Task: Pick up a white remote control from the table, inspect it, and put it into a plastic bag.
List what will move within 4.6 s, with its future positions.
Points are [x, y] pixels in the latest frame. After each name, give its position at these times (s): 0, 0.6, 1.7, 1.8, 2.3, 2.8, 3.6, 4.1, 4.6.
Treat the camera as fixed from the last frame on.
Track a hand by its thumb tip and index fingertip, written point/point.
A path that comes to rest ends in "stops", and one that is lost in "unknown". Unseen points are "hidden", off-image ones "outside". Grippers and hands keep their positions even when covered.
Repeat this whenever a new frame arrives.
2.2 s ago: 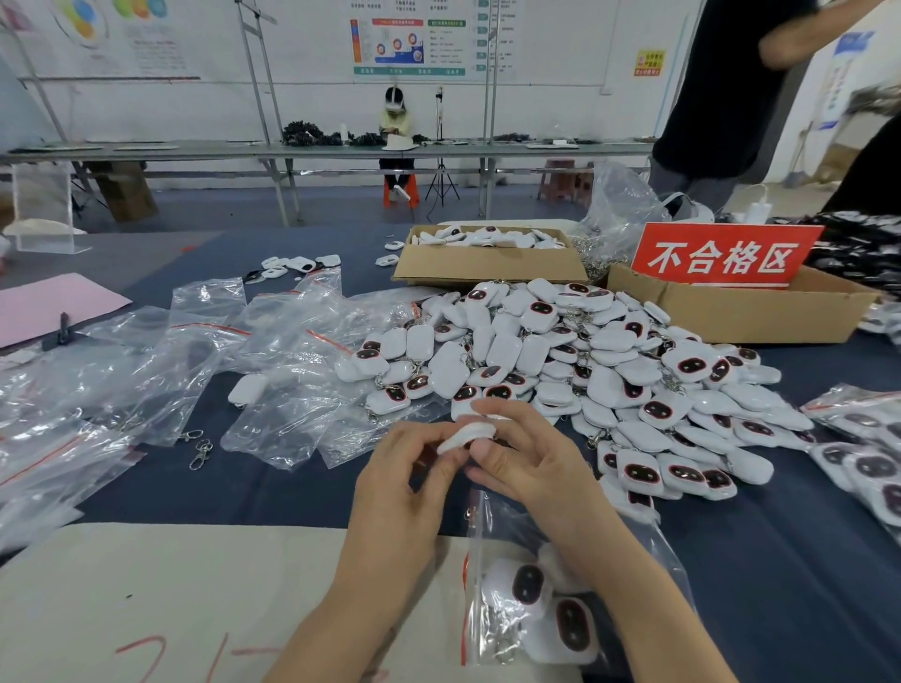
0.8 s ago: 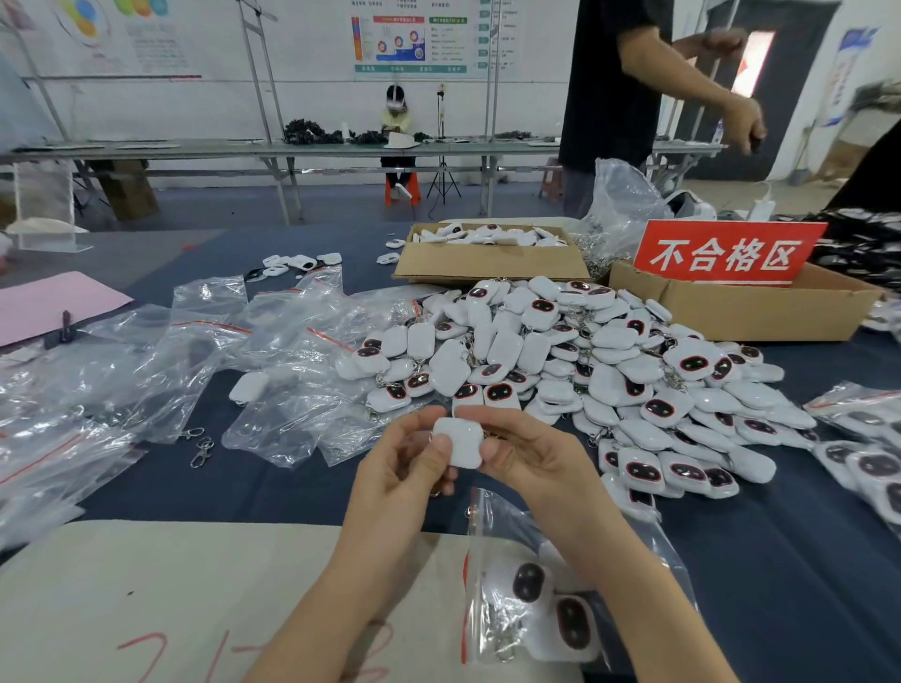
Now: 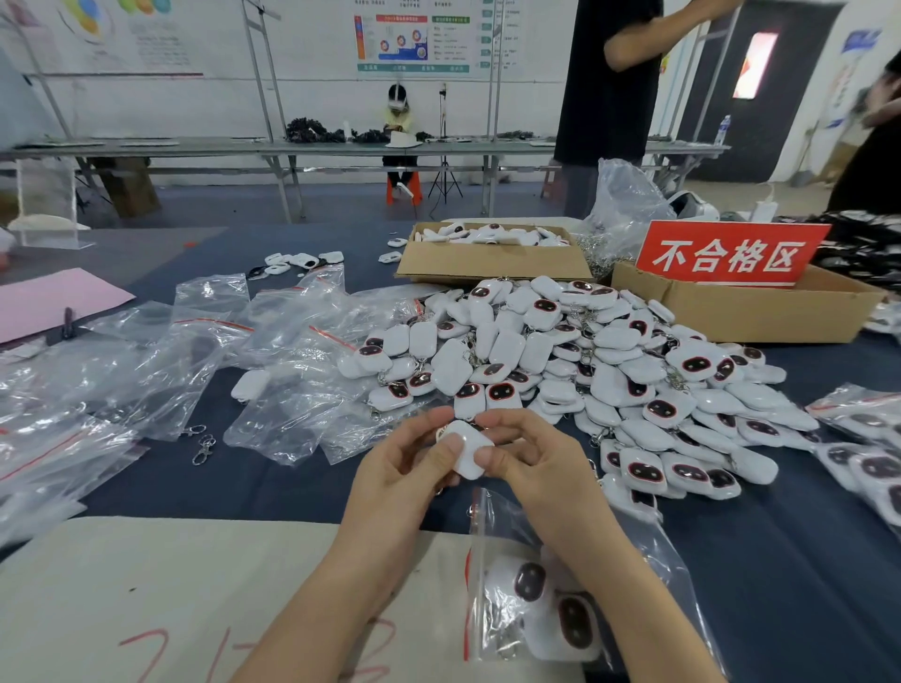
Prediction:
white keychain remote: [465, 448] [470, 451] [460, 514] [454, 506] [514, 511] [535, 519] stops
clear zip bag with red seal: [566, 584] [566, 584] [548, 570] [546, 567] [545, 566] [545, 567] [558, 569] stops
white keychain remote: hidden hidden [535, 432] [535, 432] [535, 432] [535, 432] [532, 417] [465, 439] [468, 446]
left hand: [461, 434]/[456, 409] [458, 437]/[461, 435] [449, 506]/[462, 486] [446, 496]/[458, 483] [478, 493]/[490, 487] [416, 451]/[440, 436] [431, 453]/[448, 439] [472, 445]/[472, 436] [461, 442]/[472, 445]
right hand: [475, 453]/[474, 424] [492, 443]/[480, 427] [494, 463]/[486, 464] [497, 457]/[488, 458] [493, 457]/[480, 456] [492, 455]/[474, 444] [540, 411]/[529, 402] [485, 428]/[472, 440] [477, 435]/[462, 409]

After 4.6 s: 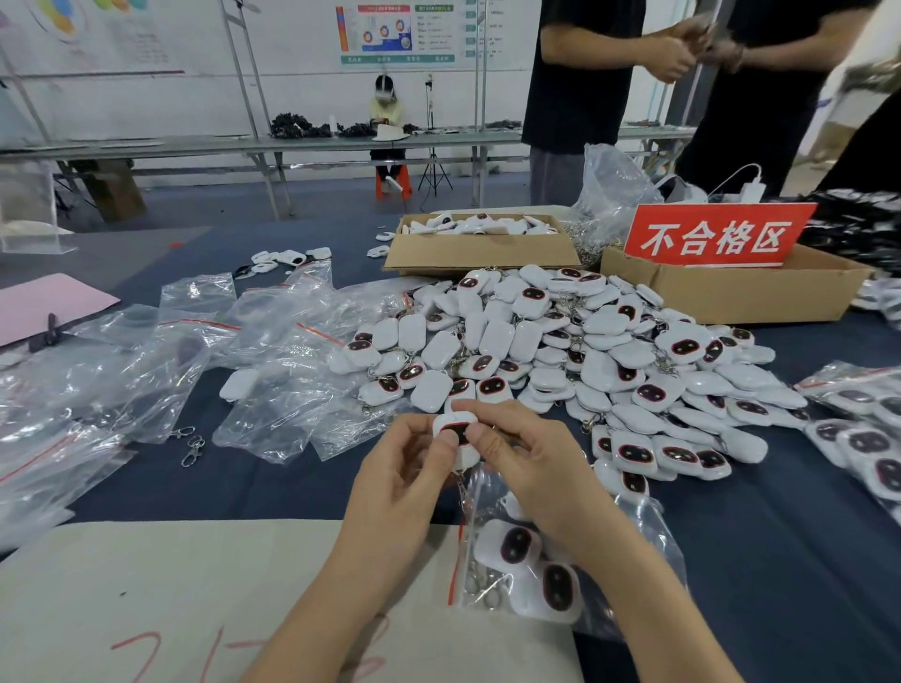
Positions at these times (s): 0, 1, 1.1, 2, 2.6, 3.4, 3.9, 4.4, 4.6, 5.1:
white keychain remote: [456, 437] [458, 433] [458, 433] [457, 419] [458, 431] [458, 430] [461, 433] [431, 424] [422, 415] [432, 424]
left hand: [449, 433]/[460, 435] [464, 447]/[470, 416] [464, 447]/[468, 417] [466, 436]/[463, 404] [457, 444]/[457, 428] [441, 426]/[451, 406] [440, 423]/[452, 424] [437, 442]/[437, 425] [434, 439]/[432, 414] [419, 438]/[422, 405]
right hand: [466, 425]/[450, 400] [470, 422]/[452, 398] [469, 422]/[450, 401] [471, 433]/[464, 421] [471, 431]/[462, 418] [451, 433]/[446, 392] [475, 425]/[451, 394] [560, 377]/[537, 347] [568, 372]/[541, 347] [569, 378]/[553, 348]

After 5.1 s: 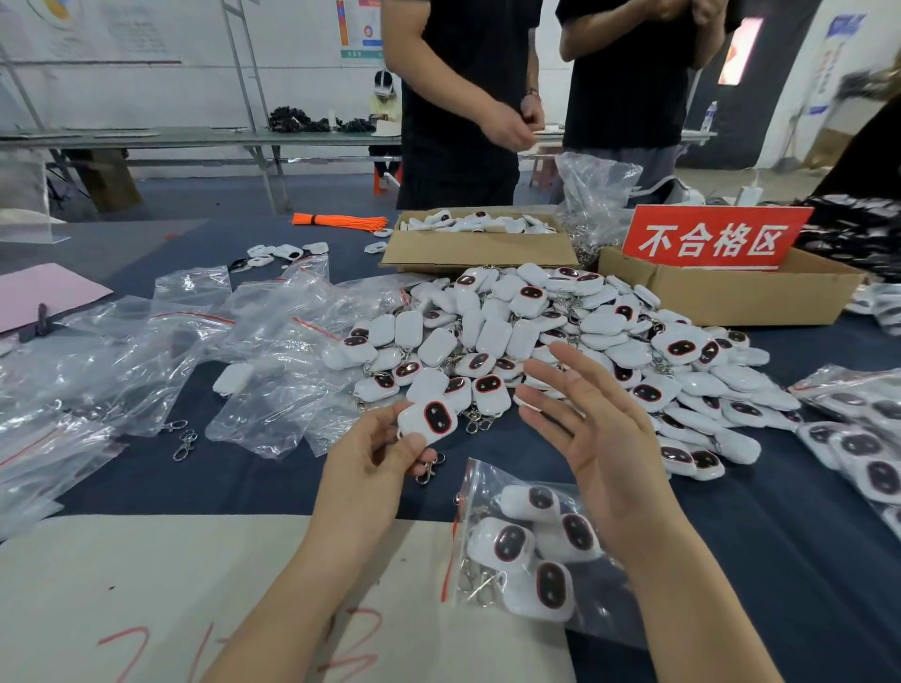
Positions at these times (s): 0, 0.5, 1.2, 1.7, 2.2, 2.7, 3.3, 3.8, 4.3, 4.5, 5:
white keychain remote: [428, 421] [430, 436] [450, 472] [492, 493] [516, 534] [516, 563] stops
white keychain remote: [427, 384] [427, 384] [427, 384] [427, 384] [427, 384] [427, 384] [427, 384] [459, 396] [438, 418] [439, 414] [462, 409]
white keychain remote: [456, 393] [456, 393] [456, 393] [456, 393] [456, 393] [456, 393] [456, 393] [463, 409] [469, 427] [471, 427] hidden
left hand: [414, 435]/[418, 401] [407, 435]/[427, 415] [437, 451]/[448, 444] [475, 467]/[479, 460] [498, 484]/[502, 497] [488, 472]/[487, 507] [437, 436]/[430, 398] [463, 405]/[456, 382] [441, 427]/[448, 404] [441, 418]/[450, 391] [457, 418]/[458, 392]
right hand: [565, 376]/[550, 346] [508, 423]/[482, 409] [488, 444]/[484, 455] [493, 438]/[484, 447] [492, 439]/[484, 448] [511, 401]/[495, 394] [592, 385]/[579, 376] [578, 383]/[567, 380] [547, 389]/[528, 381] [510, 389]/[500, 365] [474, 419]/[475, 404]

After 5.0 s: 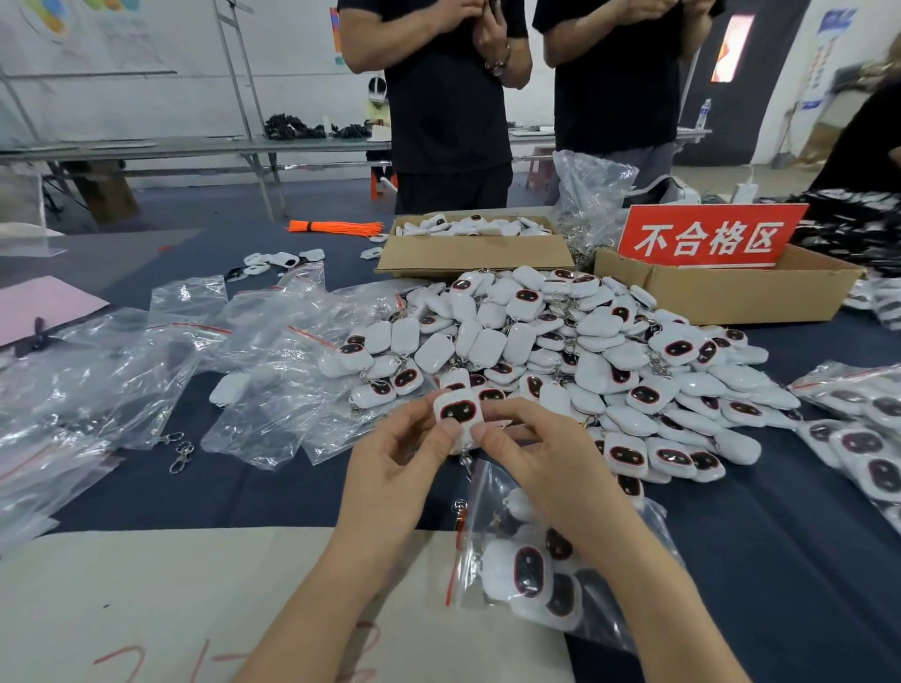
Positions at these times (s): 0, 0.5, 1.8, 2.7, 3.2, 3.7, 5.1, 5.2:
white keychain remote: [458, 417] [461, 429] [463, 421] [467, 420] [462, 431] [475, 420] [489, 414] [490, 415]
left hand: [454, 425]/[454, 399] [453, 427]/[463, 411] [467, 432]/[472, 414] [470, 424]/[465, 392] [447, 420]/[459, 409] [462, 417]/[486, 408] [476, 430]/[481, 428] [480, 432]/[485, 427]
right hand: [471, 426]/[471, 411] [468, 427]/[470, 411] [474, 419]/[467, 383] [466, 434]/[464, 391] [479, 420]/[462, 404] [479, 414]/[481, 415] [495, 407]/[483, 408] [497, 409]/[484, 408]

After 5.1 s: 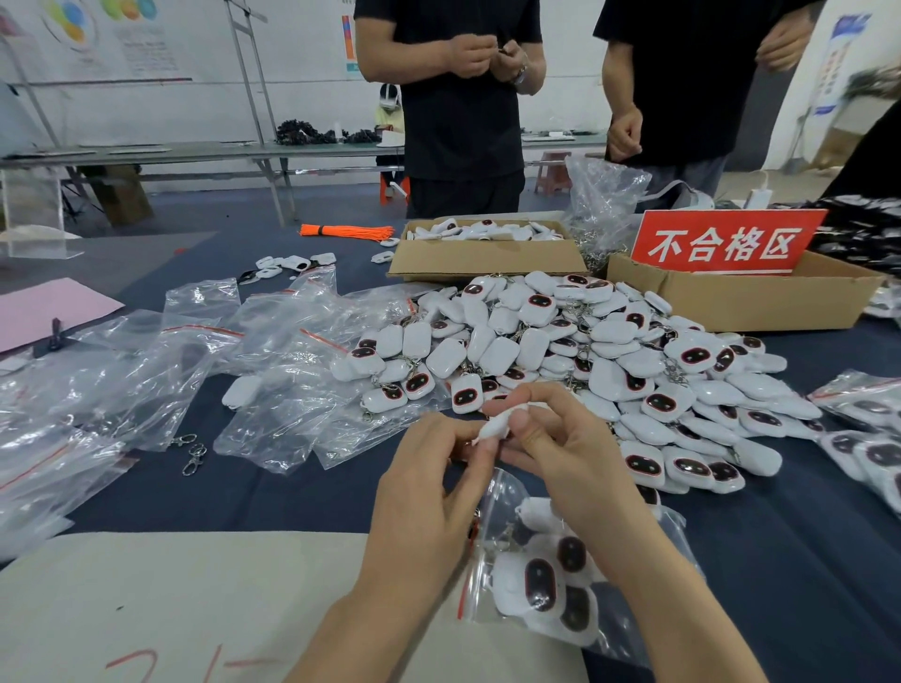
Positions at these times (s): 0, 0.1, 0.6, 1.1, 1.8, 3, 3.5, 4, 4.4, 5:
clear zip bag with red seal: [560, 569] [560, 569] [560, 569] [560, 569] [560, 569] [577, 579] [584, 589] stops
white keychain remote: [504, 421] [505, 422] [504, 414] [488, 422] [454, 486] [512, 532] [513, 540] stops
white keychain remote: hidden hidden hidden hidden hidden hidden hidden [617, 443] [616, 440] [519, 411]
left hand: [490, 437]/[496, 435] [494, 439]/[499, 434] [494, 441]/[490, 414] [480, 428]/[479, 416] [433, 505]/[443, 484] [480, 537]/[506, 494] [465, 537]/[492, 512] [483, 560]/[480, 545] [476, 526]/[473, 521] [433, 441]/[441, 431]
right hand: [509, 414]/[498, 415] [511, 416]/[499, 415] [508, 427]/[497, 375] [502, 434]/[475, 384] [542, 412]/[519, 392] [498, 464]/[475, 451] [594, 393]/[569, 365] [621, 431]/[621, 404] [615, 436]/[608, 405] [528, 394]/[534, 357]

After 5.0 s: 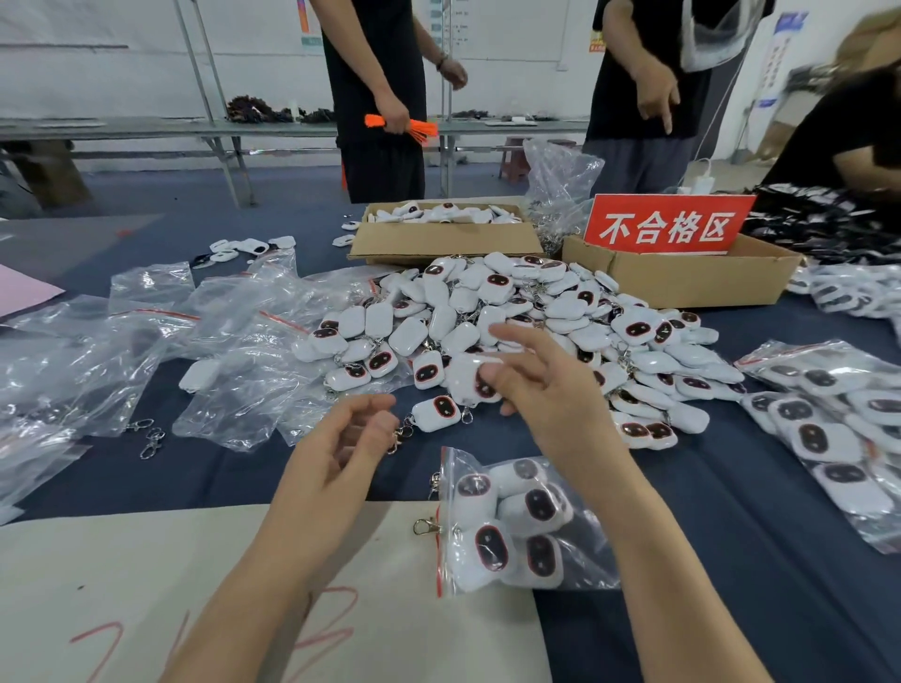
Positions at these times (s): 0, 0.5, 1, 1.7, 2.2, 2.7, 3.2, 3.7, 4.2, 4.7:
white keychain remote: [473, 379] [387, 397] [393, 397] [399, 402] [404, 416] [401, 420] [409, 413] stops
left hand: [392, 410]/[400, 401] [398, 415]/[385, 401] [402, 413]/[392, 391] [392, 405]/[401, 390] [392, 410]/[402, 405] [388, 409]/[402, 407] [397, 412]/[409, 396] [408, 417]/[412, 390] [416, 423]/[416, 390] [412, 419]/[417, 400]
right hand: [481, 364]/[486, 328] [406, 390]/[400, 365] [452, 361]/[432, 357] [441, 367]/[422, 366] [415, 401]/[403, 396] [413, 408]/[404, 400] [418, 403]/[409, 395] [422, 398]/[412, 390] [426, 399]/[416, 390] [422, 408]/[410, 394]

